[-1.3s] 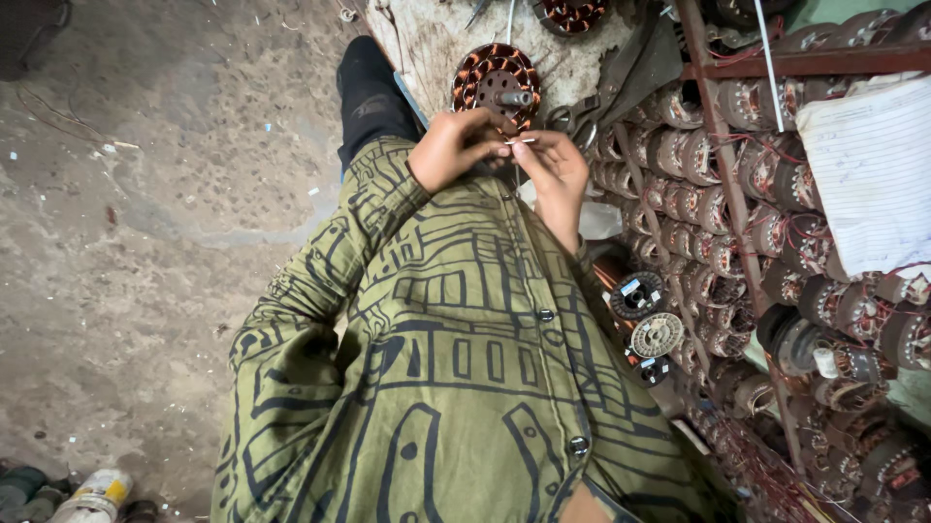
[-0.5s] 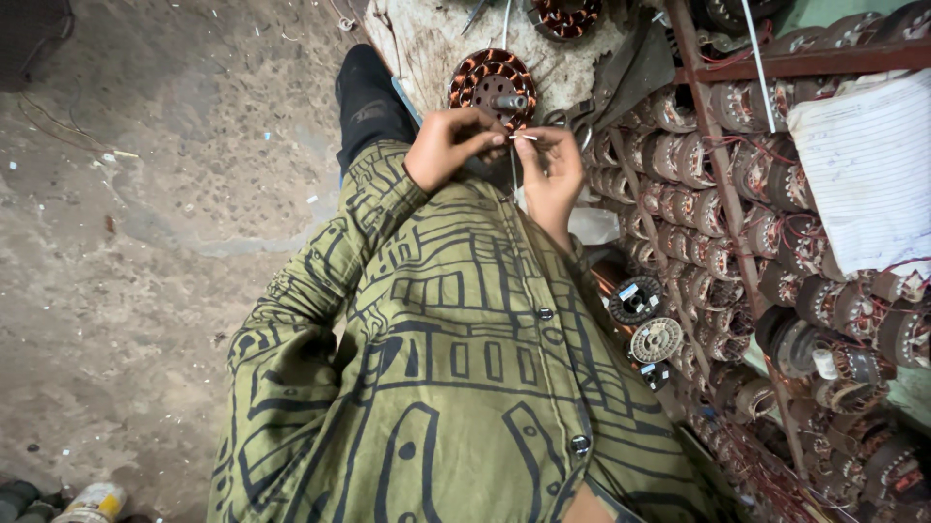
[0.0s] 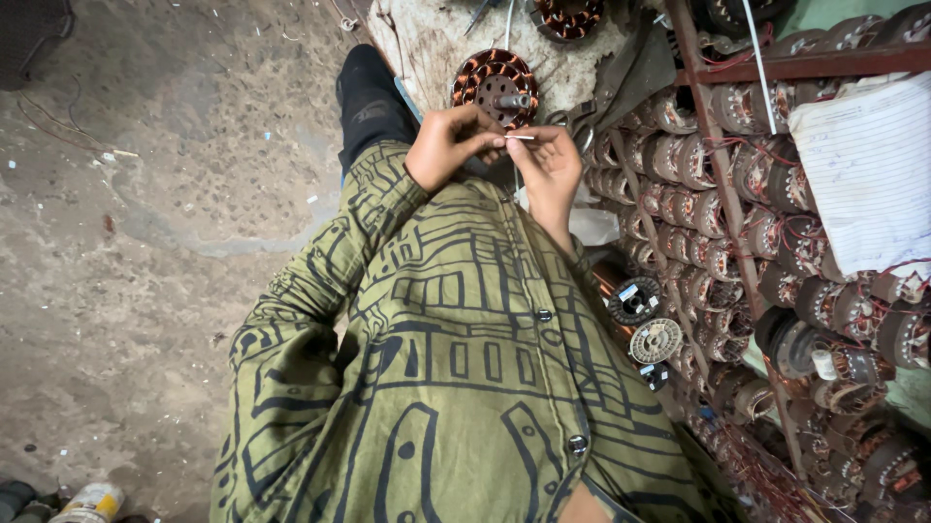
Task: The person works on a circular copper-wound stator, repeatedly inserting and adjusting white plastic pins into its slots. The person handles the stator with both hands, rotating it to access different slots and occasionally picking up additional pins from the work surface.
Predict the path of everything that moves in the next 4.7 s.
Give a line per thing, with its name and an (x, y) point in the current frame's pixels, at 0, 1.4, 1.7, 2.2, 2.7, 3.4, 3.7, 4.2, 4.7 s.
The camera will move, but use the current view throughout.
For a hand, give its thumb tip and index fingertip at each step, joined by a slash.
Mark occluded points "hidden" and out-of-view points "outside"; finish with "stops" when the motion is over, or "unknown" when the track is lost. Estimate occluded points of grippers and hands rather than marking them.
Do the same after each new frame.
short white plastic pin: (519, 137) (512, 136) (508, 138) (490, 85) stops
short white plastic pin: hidden hidden hidden hidden hidden hidden (522, 153) (572, 180) (579, 181)
left hand: (497, 137)/(496, 135) (490, 140)/(492, 129) (491, 142)/(492, 125) (476, 79)/(482, 34) outside outside (501, 149)/(503, 135) (503, 136)/(515, 121) (538, 155)/(545, 145)
right hand: (515, 142)/(527, 135) (514, 143)/(525, 128) (529, 139)/(536, 139) (530, 145)/(556, 131) (562, 144)/(567, 147) (573, 146)/(573, 147) (522, 173)/(528, 157) (581, 185)/(583, 179) (576, 181)/(584, 177)

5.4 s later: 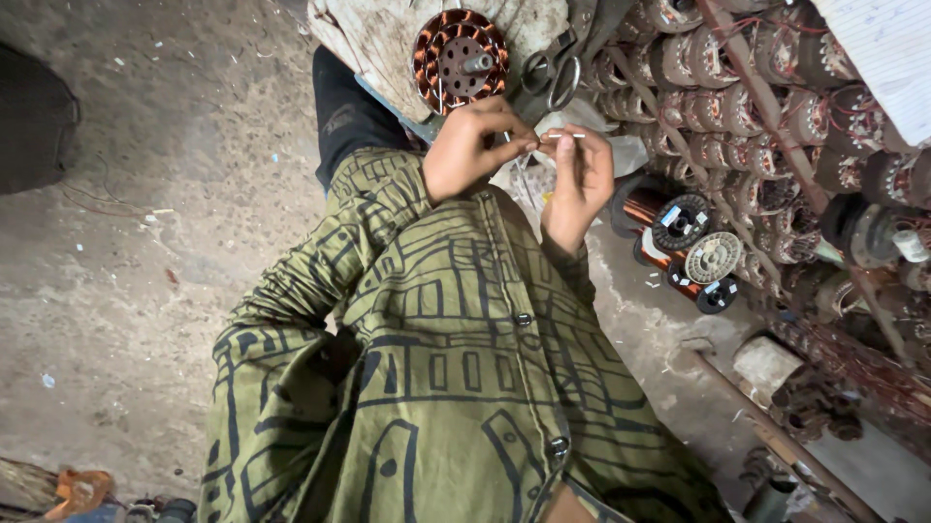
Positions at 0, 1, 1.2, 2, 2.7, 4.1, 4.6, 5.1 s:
copper-wound stator: (461, 61) (461, 61) (461, 61) (461, 61) (461, 61) (461, 61) (461, 61) (458, 93)
short white plastic pin: (563, 135) (555, 134) (553, 135) (539, 133) (524, 143) (475, 128) stops
left hand: (524, 150)/(528, 136) (520, 145)/(523, 134) (519, 146)/(523, 134) (504, 137)/(499, 129) (500, 145)/(496, 136) (478, 152)/(472, 159) (491, 168)/(495, 181) (487, 164)/(486, 171)
right hand: (569, 141)/(572, 128) (557, 140)/(559, 127) (554, 140)/(557, 127) (540, 141)/(544, 130) (527, 149)/(531, 141) (507, 173)/(512, 170) (489, 153)/(488, 126) (483, 136)/(482, 125)

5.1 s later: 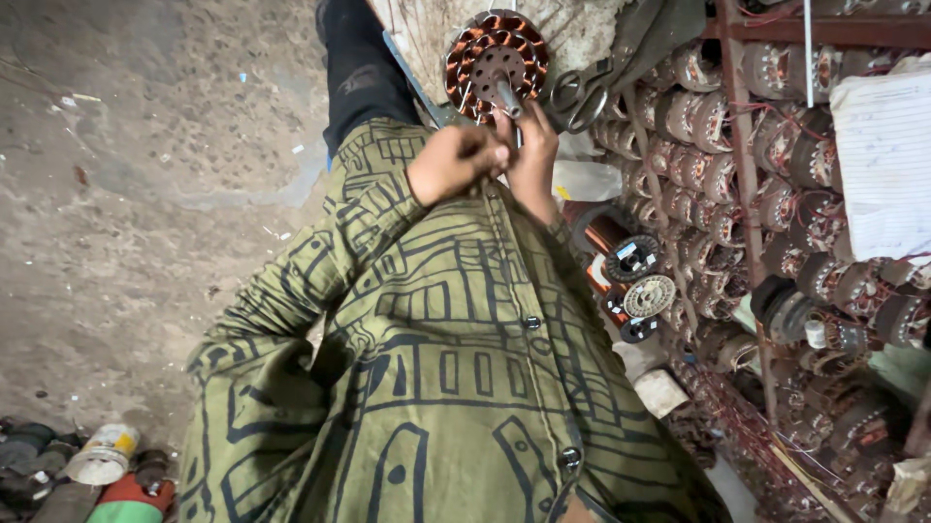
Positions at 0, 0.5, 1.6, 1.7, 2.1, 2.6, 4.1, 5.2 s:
copper-wound stator: (496, 67) (494, 64) (499, 62) (499, 65) (496, 59) (507, 54) (555, 43) (567, 34)
short white plastic pin: (507, 116) (504, 114) (501, 104) (500, 106) (497, 100) hidden hidden hidden
left hand: (500, 149)/(495, 155) (451, 78)/(443, 60) (456, 85)/(450, 60) (456, 85)/(450, 59) (457, 83)/(450, 59) (458, 89)/(452, 67) (544, 158)/(539, 163) (529, 67)/(535, 30)
right hand: (502, 116)/(505, 105) (502, 116)/(507, 113) (504, 115)/(508, 108) (503, 109)/(511, 98) (503, 110)/(508, 99) (516, 119)/(525, 103) (539, 110)/(544, 101) (539, 122)/(547, 118)

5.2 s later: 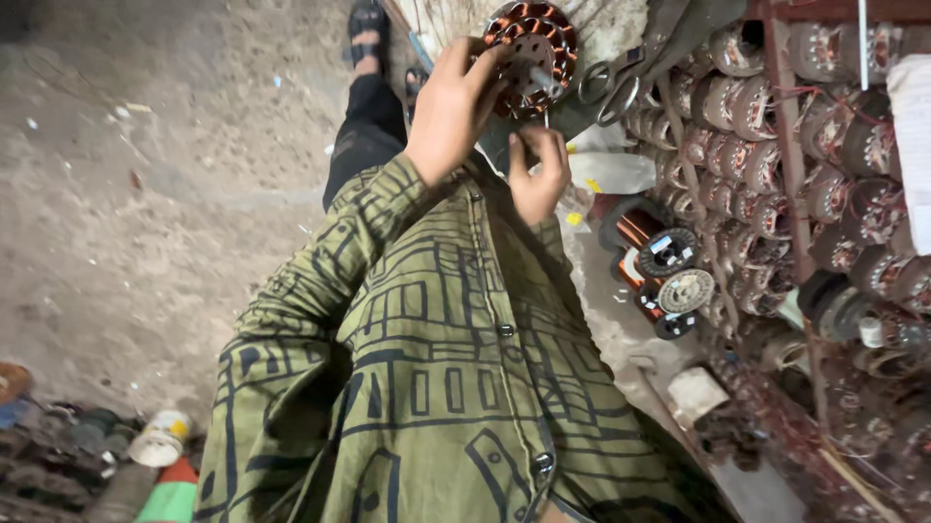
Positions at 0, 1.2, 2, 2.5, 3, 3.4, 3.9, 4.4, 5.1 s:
copper-wound stator: (527, 58) (527, 33) (518, 22) (518, 5) outside outside outside outside outside
left hand: (495, 89)/(497, 52) (481, 127)/(476, 116) (478, 126)/(475, 116) (463, 33)/outside (475, 28)/(476, 8) (473, 26)/(476, 16) (469, 11)/(474, 8) outside outside/(476, 1)
right hand: (516, 138)/(524, 135) (488, 114)/(505, 90) (498, 67)/(506, 60) (489, 56)/(499, 50) (489, 53)/(499, 49) (491, 51)/(500, 45) (504, 35)/(516, 26) (507, 15)/(518, 20) outside/(590, 13)

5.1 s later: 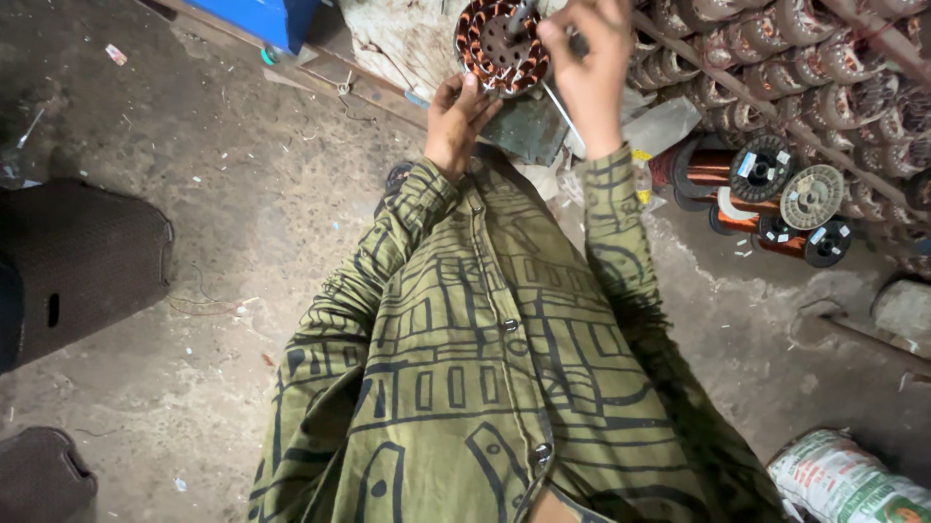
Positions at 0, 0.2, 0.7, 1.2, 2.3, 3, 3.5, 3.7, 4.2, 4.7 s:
left hand: (467, 78)/(472, 78) (472, 78)/(477, 78) (484, 106)/(483, 97) (518, 91)/(535, 80) (518, 100)/(522, 94) (527, 92)/(525, 80) (507, 102)/(513, 93) (507, 94)/(518, 81) (499, 85)/(511, 76) (503, 95)/(504, 94)
right hand: (544, 28)/(558, 31) outside (522, 55)/(527, 51) (541, 103)/(540, 107) (527, 80)/(535, 82) (540, 109)/(532, 95) (526, 85)/(526, 98) (521, 88)/(521, 102) (506, 81)/(512, 80) (502, 73)/(507, 72)

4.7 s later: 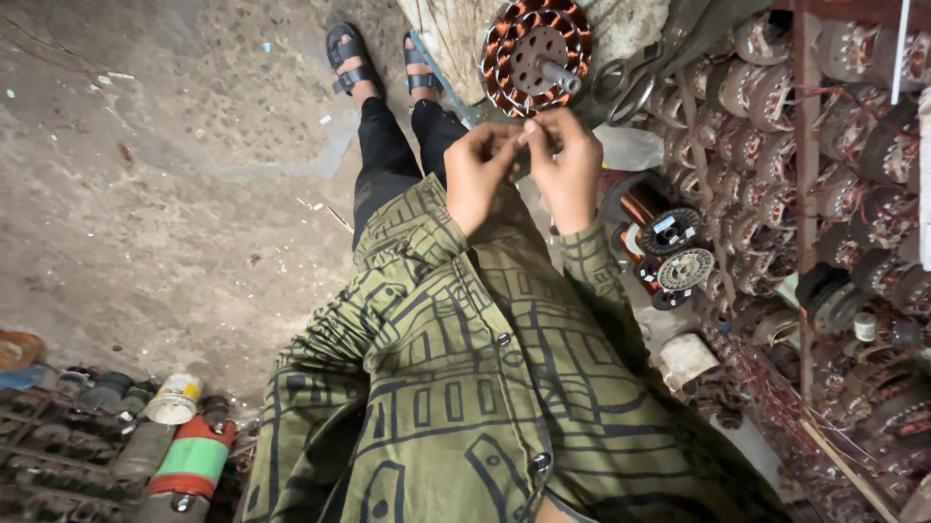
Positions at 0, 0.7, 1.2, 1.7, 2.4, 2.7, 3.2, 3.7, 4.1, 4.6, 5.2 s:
left hand: (517, 141)/(519, 135) (526, 145)/(530, 140) (530, 172)/(529, 157) (528, 136)/(534, 128) (526, 156)/(525, 146) (520, 179)/(516, 163) (521, 181)/(519, 164) (519, 178)/(520, 166) (519, 155)/(520, 146) (521, 180)/(525, 160) (523, 197)/(527, 185)
right hand: (530, 124)/(535, 125) (531, 162)/(521, 152) (534, 144)/(531, 141) (536, 144)/(526, 130) (532, 152)/(527, 160) (532, 151)/(522, 151) (539, 154)/(525, 155) (545, 161)/(538, 159) (538, 160)/(530, 163) (548, 140)/(541, 146) (542, 136)/(527, 134)

